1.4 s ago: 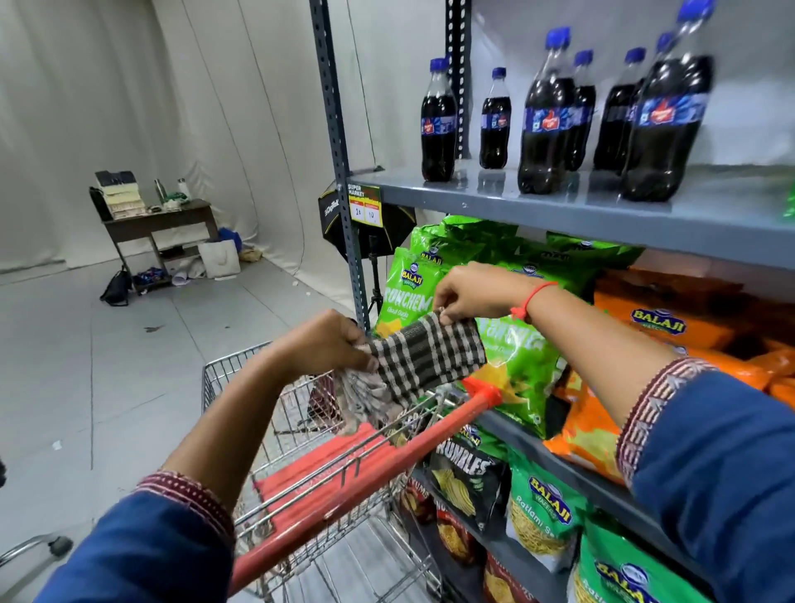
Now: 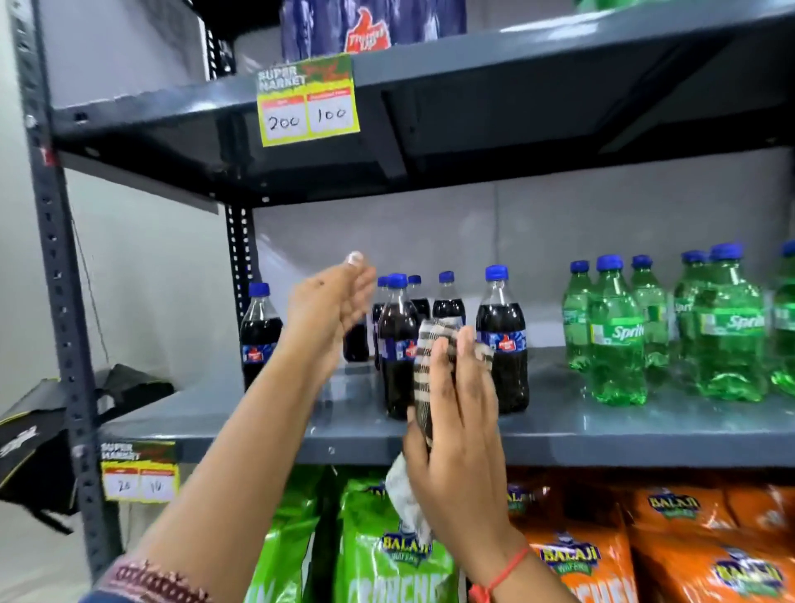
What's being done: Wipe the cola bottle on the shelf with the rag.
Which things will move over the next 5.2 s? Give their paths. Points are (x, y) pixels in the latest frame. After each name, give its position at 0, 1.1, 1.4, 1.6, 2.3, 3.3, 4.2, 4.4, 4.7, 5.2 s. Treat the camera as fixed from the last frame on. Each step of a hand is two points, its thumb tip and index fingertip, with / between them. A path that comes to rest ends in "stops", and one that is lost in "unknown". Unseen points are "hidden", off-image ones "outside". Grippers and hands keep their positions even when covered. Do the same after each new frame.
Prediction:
black and white checkered rag: (422, 416) (409, 386) (407, 389) (415, 382) (407, 406) (484, 415) (518, 405) (520, 409) (524, 406) (520, 428)
left hand: (368, 258)/(375, 269) (421, 264)/(435, 278) (421, 263)/(437, 281) (422, 264)/(438, 283) (420, 264)/(436, 282) (451, 217)/(427, 250) (518, 254)/(534, 274) stops
right hand: (421, 407)/(444, 336) (370, 378)/(382, 326) (365, 381)/(386, 321) (389, 369)/(390, 312) (389, 363)/(378, 306) (510, 396)/(494, 318) (475, 353)/(476, 296) (481, 349)/(481, 292) (489, 345)/(487, 286) (499, 362)/(481, 302)

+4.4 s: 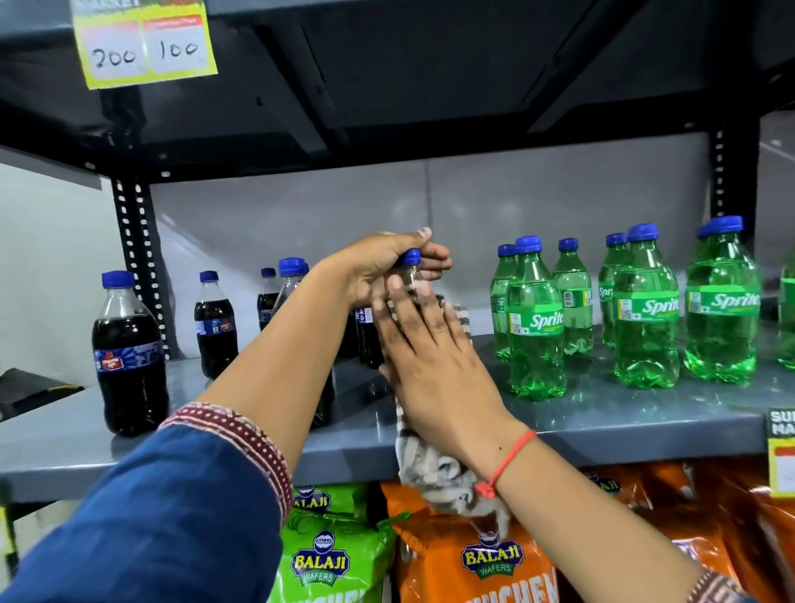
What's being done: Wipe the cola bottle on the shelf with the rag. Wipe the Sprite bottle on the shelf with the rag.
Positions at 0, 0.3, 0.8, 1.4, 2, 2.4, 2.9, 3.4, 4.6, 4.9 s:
black and white checkered rag: (420, 416) (424, 412) (422, 436) (435, 460) (573, 406) (557, 400) (555, 380) (557, 396) (611, 485) (590, 513)
left hand: (433, 235)/(452, 259) (435, 235)/(453, 261) (434, 234)/(452, 259) (439, 233)/(452, 258) (551, 204)/(549, 227) (528, 230)/(546, 239) (537, 230)/(555, 240) (537, 231)/(556, 243) (572, 262)/(566, 281) (519, 436)/(533, 398)
right hand: (386, 345)/(382, 279) (396, 341)/(390, 272) (409, 359)/(384, 290) (456, 396)/(438, 316) (585, 341)/(575, 261) (546, 333)/(538, 268) (532, 303)/(521, 247) (508, 325)/(516, 260) (572, 446)/(562, 368) (547, 466)/(529, 390)

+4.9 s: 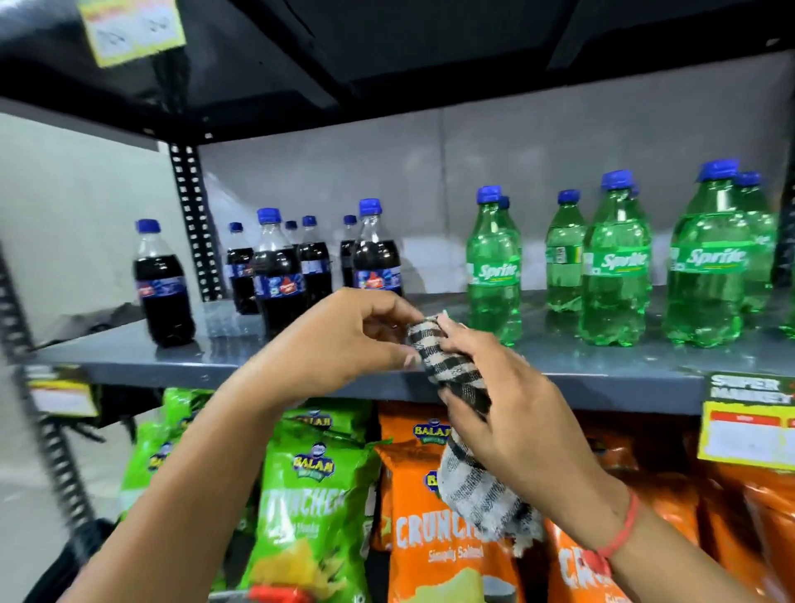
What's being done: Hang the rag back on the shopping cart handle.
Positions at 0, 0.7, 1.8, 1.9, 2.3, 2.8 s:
black and white checkered rag: (466, 435) outside outside outside outside outside
left hand: (415, 365)/(433, 334) (146, 532)/(114, 520) outside outside outside outside
right hand: (444, 395)/(437, 329) (232, 564)/(229, 529) outside outside outside outside

